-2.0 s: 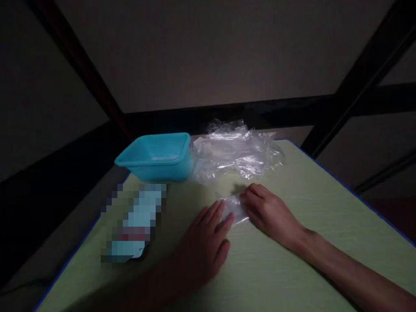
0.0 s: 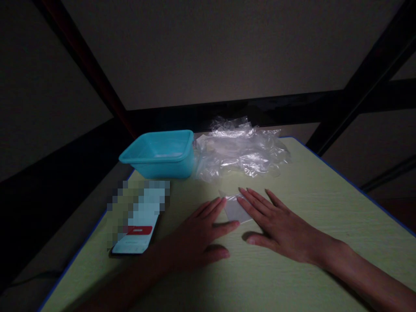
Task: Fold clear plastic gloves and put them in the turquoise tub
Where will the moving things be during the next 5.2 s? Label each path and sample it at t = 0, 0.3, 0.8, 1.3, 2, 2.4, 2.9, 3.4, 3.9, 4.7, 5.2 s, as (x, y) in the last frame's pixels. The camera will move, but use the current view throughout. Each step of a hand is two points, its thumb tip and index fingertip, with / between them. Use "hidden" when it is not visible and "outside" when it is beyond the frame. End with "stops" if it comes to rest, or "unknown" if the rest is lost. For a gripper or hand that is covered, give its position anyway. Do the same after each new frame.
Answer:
right hand: (247, 242)/(236, 200) (250, 240)/(242, 194) (246, 252)/(233, 203) (246, 250)/(232, 205) (245, 248)/(229, 211) (246, 249)/(228, 212) (245, 248)/(229, 212) (245, 247)/(229, 211) (246, 248)/(230, 207) (251, 227)/(239, 212) (251, 221)/(249, 222)

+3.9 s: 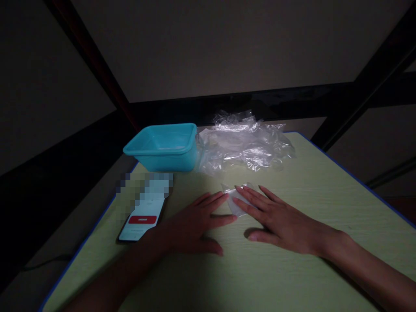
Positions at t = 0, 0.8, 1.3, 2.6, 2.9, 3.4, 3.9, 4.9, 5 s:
folded clear plastic glove: (241, 200) (242, 201) (241, 201) (249, 244) (251, 249) (250, 252) (248, 245) (237, 223) (236, 222)
left hand: (225, 260)/(236, 219) (225, 261)/(235, 218) (234, 247)/(236, 216) (237, 222)/(228, 229) (241, 222)/(230, 231) (238, 217)/(226, 233) (232, 212)/(221, 228) (223, 200)/(214, 218) (220, 198)/(213, 216)
right hand: (247, 238)/(233, 199) (253, 219)/(241, 204) (254, 212)/(251, 215) (245, 226)/(249, 230) (241, 222)/(250, 233) (243, 226)/(250, 234) (250, 224)/(257, 230) (245, 218)/(236, 197) (244, 217)/(236, 201)

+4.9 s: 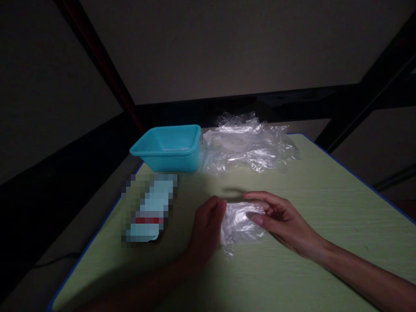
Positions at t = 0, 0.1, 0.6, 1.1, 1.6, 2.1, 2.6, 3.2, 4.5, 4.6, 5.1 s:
folded clear plastic glove: (242, 224) (241, 222) (241, 222) (246, 213) (246, 209) (254, 202) (251, 216) (252, 224) (249, 222) stops
left hand: (228, 200)/(219, 218) (225, 198)/(218, 217) (229, 200)/(220, 218) (232, 208)/(235, 195) (233, 212)/(237, 195) (237, 211)/(223, 180) (240, 210)/(243, 205) (241, 216)/(240, 199) (238, 216)/(234, 194) stops
right hand: (250, 219)/(241, 198) (249, 218)/(241, 202) (245, 221)/(237, 210) (248, 211)/(243, 200) (249, 208)/(246, 181) (255, 203)/(263, 206) (263, 222)/(253, 224) (265, 197)/(241, 180) (249, 219)/(236, 191) (249, 219)/(237, 190) (249, 217)/(238, 187)

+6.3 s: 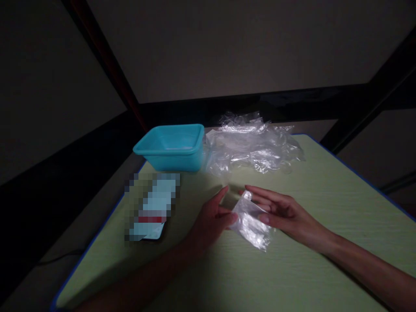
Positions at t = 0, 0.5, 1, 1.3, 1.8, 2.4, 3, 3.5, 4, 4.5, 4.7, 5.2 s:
folded clear plastic glove: (252, 221) (254, 223) (256, 214) (258, 211) (257, 210) (257, 210) (257, 211) (256, 211) (257, 209) (210, 170) (184, 148) (174, 150)
left hand: (239, 216)/(226, 189) (239, 216)/(229, 189) (237, 205)/(228, 187) (230, 195)/(222, 181) (186, 166)/(183, 160) (176, 161)/(170, 155) (182, 164)/(172, 160) (184, 164)/(174, 166) (179, 161)/(175, 167) (178, 161)/(179, 163) stops
right hand: (257, 219)/(246, 188) (254, 228)/(236, 208) (255, 217)/(243, 196) (257, 212)/(247, 192) (255, 209)/(246, 192) (255, 209)/(246, 192) (253, 208)/(246, 193) (253, 209)/(245, 194) (253, 206)/(246, 194) (202, 162)/(206, 168) (177, 145)/(180, 150) (177, 143)/(167, 145)

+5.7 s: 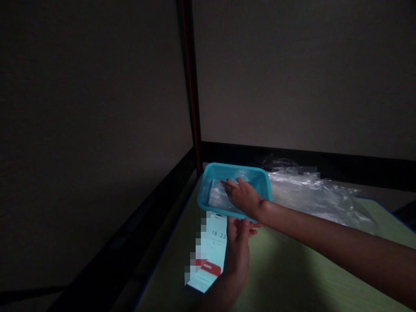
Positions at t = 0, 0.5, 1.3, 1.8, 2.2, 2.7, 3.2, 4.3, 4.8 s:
clear plastic glove: hidden hidden hidden hidden hidden hidden hidden (304, 210) (312, 219)
left hand: (249, 216)/(244, 216) (249, 215)/(246, 216) (248, 215)/(244, 211) (249, 213)/(246, 213) (250, 211)/(247, 215) (253, 203)/(246, 210) (250, 199)/(245, 205) (313, 256)/(296, 255) (306, 258)/(291, 249)
right hand: (231, 194)/(221, 195) (234, 200)/(224, 198) (225, 209)/(219, 203) (227, 206)/(217, 202) (243, 193)/(231, 186) (314, 221)/(292, 208) (351, 255)/(317, 235) (318, 239)/(300, 211) (336, 266)/(309, 233)

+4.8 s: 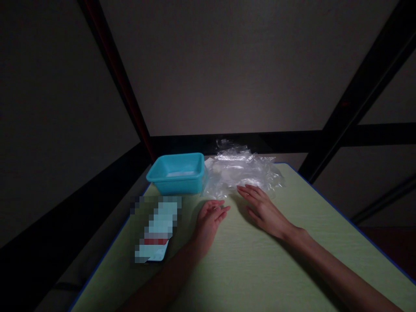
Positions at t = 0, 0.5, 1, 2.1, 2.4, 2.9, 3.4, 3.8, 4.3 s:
clear plastic glove: (236, 182) (238, 194) (240, 210) (245, 226) (246, 227) (250, 228) (264, 222) (287, 205) (296, 197)
left hand: (224, 207)/(219, 206) (224, 207)/(220, 201) (224, 211)/(222, 199) (228, 227)/(230, 206) (229, 229)/(232, 209) (230, 231)/(232, 211) (230, 227)/(234, 209) (230, 225)/(236, 211) (231, 218)/(236, 210)
right hand: (250, 209)/(234, 193) (243, 223)/(228, 214) (236, 242)/(221, 234) (255, 201)/(253, 194) (259, 207)/(255, 204) (263, 196)/(258, 202) (272, 185)/(271, 193) (299, 175)/(300, 186) (293, 196)/(283, 208)

